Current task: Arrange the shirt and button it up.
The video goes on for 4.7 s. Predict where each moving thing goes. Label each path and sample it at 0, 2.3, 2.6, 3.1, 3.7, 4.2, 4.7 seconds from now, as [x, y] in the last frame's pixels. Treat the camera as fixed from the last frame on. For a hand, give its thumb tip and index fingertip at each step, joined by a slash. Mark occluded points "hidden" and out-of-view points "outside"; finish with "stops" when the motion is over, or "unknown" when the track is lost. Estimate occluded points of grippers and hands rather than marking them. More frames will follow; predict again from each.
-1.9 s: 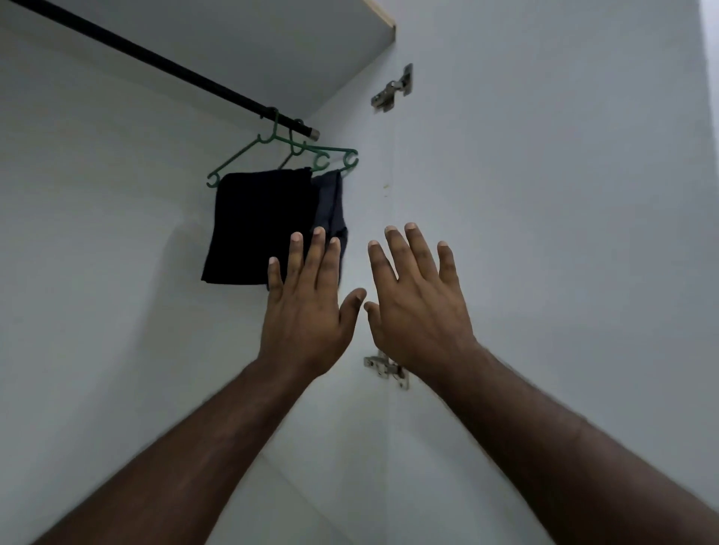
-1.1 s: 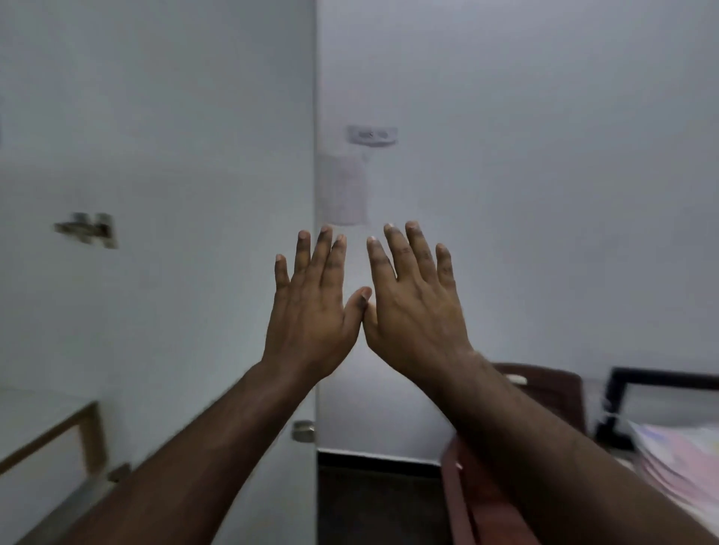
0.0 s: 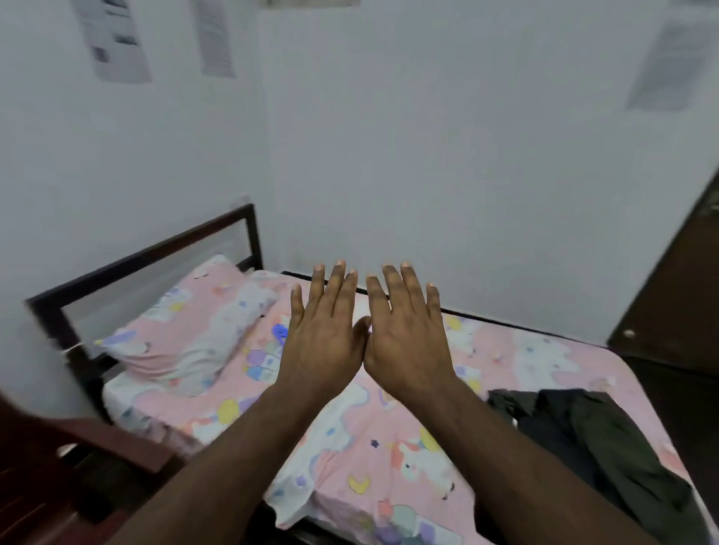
olive green button-up shirt: [629, 461] [608, 467] [619, 469] [647, 423] [608, 314] [548, 248] [455, 236]
left hand: [362, 318]/[349, 277] [560, 380]/[563, 379] [565, 389]/[565, 386] [596, 350]/[595, 354] [576, 207]/[573, 213] [520, 98]/[514, 102] [440, 63]/[438, 65]
right hand: [376, 324]/[376, 283] [605, 379]/[612, 395] [619, 389]/[618, 390] [651, 330]/[651, 326] [667, 191]/[669, 187] [639, 94]/[642, 89] [555, 78]/[554, 71]

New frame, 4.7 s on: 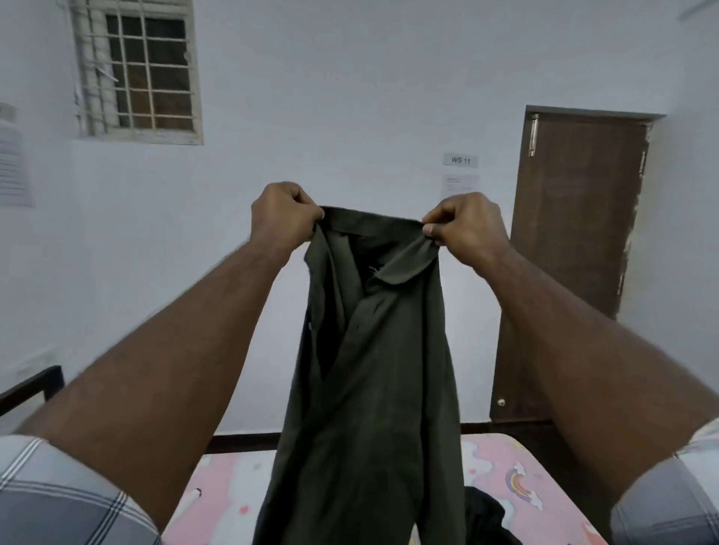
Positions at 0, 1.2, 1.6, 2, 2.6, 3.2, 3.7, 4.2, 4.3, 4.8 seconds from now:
olive green button-up shirt: [371, 405] [350, 508] outside outside outside outside outside outside [341, 543] [336, 542]
left hand: [314, 215]/[311, 216] [316, 383]/[311, 378] [305, 511]/[303, 506] outside outside outside outside outside outside outside
right hand: [428, 229]/[425, 224] [365, 392]/[363, 384] [358, 499]/[356, 503] outside outside outside outside outside outside outside

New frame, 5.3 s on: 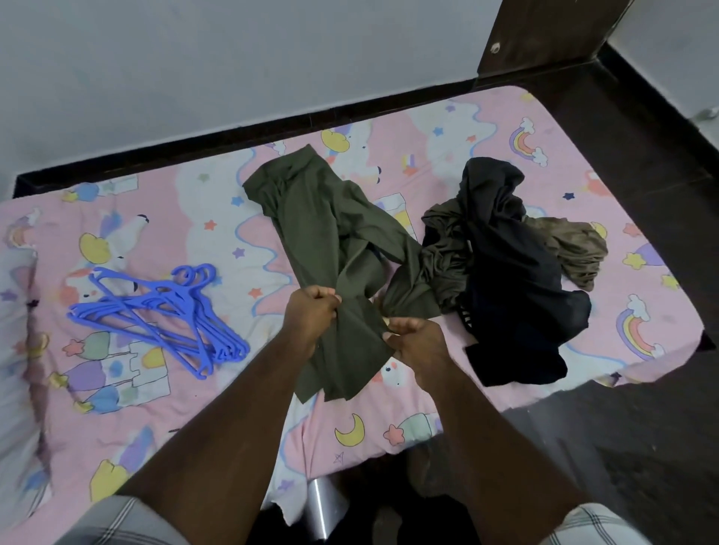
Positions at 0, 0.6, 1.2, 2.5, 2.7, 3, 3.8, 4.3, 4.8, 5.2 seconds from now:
olive green button-up shirt: [337, 270] [361, 282] [392, 303] [344, 267] [339, 264] [350, 273] [353, 259] [345, 253] [339, 225] [308, 162]
left hand: [335, 295]/[337, 297] [398, 337]/[402, 335] [423, 352]/[431, 348] [282, 229]/[284, 226] [296, 226]/[298, 224] [312, 215]/[312, 216] [305, 199]/[300, 197] [278, 217]/[280, 216] [237, 221]/[239, 218] [194, 186]/[199, 170]
right hand: [383, 336]/[387, 327] [433, 355]/[439, 340] [517, 360]/[526, 340] [336, 190]/[344, 187] [340, 199]/[339, 203] [346, 244]/[341, 249] [336, 202]/[339, 202] [321, 183]/[321, 184] [318, 145]/[317, 143] [319, 40]/[303, 35]

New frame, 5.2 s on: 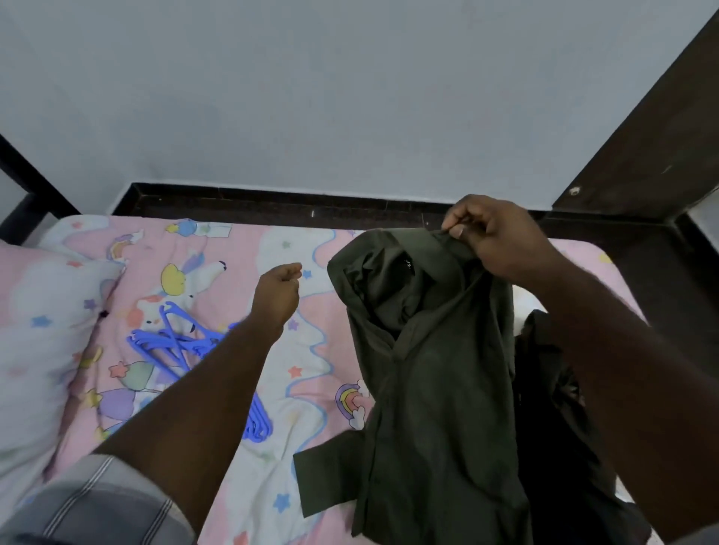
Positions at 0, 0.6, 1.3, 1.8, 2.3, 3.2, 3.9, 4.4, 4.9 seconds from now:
olive green button-up shirt: [438, 393] [531, 530] outside outside outside [270, 499] [338, 415] [331, 410] [331, 410]
left hand: [290, 285]/[298, 269] [362, 297]/[370, 305] [373, 412]/[366, 369] [141, 292]/[172, 278] unknown
right hand: [454, 231]/[444, 231] [592, 201]/[584, 201] outside outside outside [554, 382]/[532, 390] [414, 319]/[411, 317] [370, 354]/[375, 335] [266, 354]/[267, 344]

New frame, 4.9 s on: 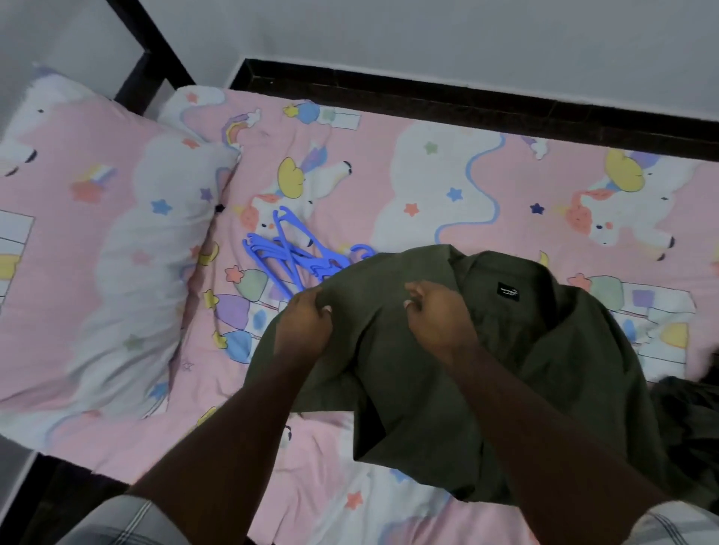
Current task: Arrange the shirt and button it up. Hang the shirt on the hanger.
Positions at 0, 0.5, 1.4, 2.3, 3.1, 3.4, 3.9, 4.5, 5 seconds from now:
olive green button-up shirt: [483, 388] [483, 388] [483, 388] [467, 389] [469, 390] [477, 385] [469, 387] stops
blue plastic hanger: [309, 253] [303, 251] [293, 180] [457, 259] [440, 257] [487, 275] [487, 281] [514, 280] [536, 284]
left hand: [326, 307]/[318, 291] [295, 275]/[293, 271] [259, 180]/[265, 176] [506, 278]/[504, 283] [493, 267]/[493, 271] [528, 284]/[528, 286] [439, 260]/[435, 254] [467, 262]/[474, 264] [488, 262]/[494, 263]
right hand: [410, 302]/[409, 287] [337, 261]/[343, 263] [377, 226]/[374, 228] [596, 304]/[583, 299] [575, 304]/[575, 307] [570, 265]/[563, 270] [559, 272]/[553, 267] [577, 281]/[569, 270] [607, 321]/[600, 309]

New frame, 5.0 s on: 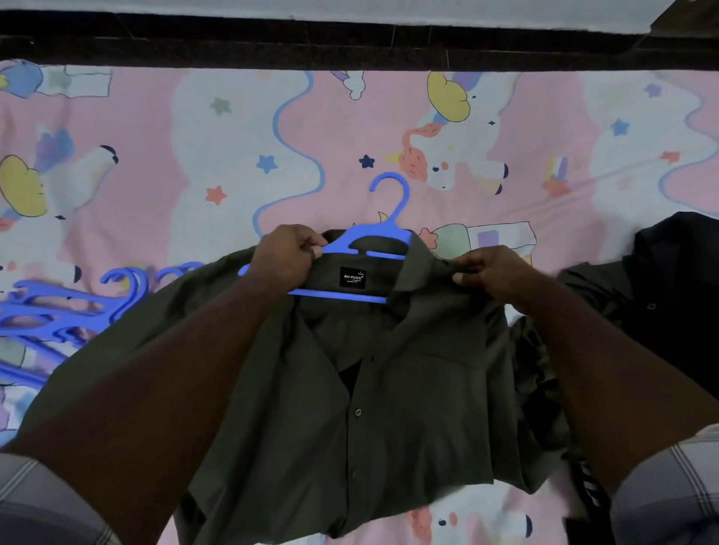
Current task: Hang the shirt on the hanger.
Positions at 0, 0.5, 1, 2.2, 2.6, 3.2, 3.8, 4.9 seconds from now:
olive green button-up shirt: [351, 388] [347, 392] [338, 394] [318, 390] [323, 383] [305, 388] [334, 369] [338, 419]
blue plastic hanger: [371, 261] [379, 270] [384, 271] [391, 274] [390, 276] [373, 278] stops
left hand: [313, 246]/[322, 245] [289, 265]/[291, 265] [281, 285]/[283, 291] [266, 292]/[258, 293] [290, 300]/[275, 293] [272, 243]/[270, 239] [320, 395]/[318, 395] [332, 442]/[331, 425]
right hand: [455, 280]/[447, 267] [449, 256]/[446, 245] [341, 252]/[332, 251] [352, 252]/[342, 246] [360, 259]/[346, 248] [341, 278]/[338, 279] [339, 405]/[343, 392] [354, 464]/[363, 448]

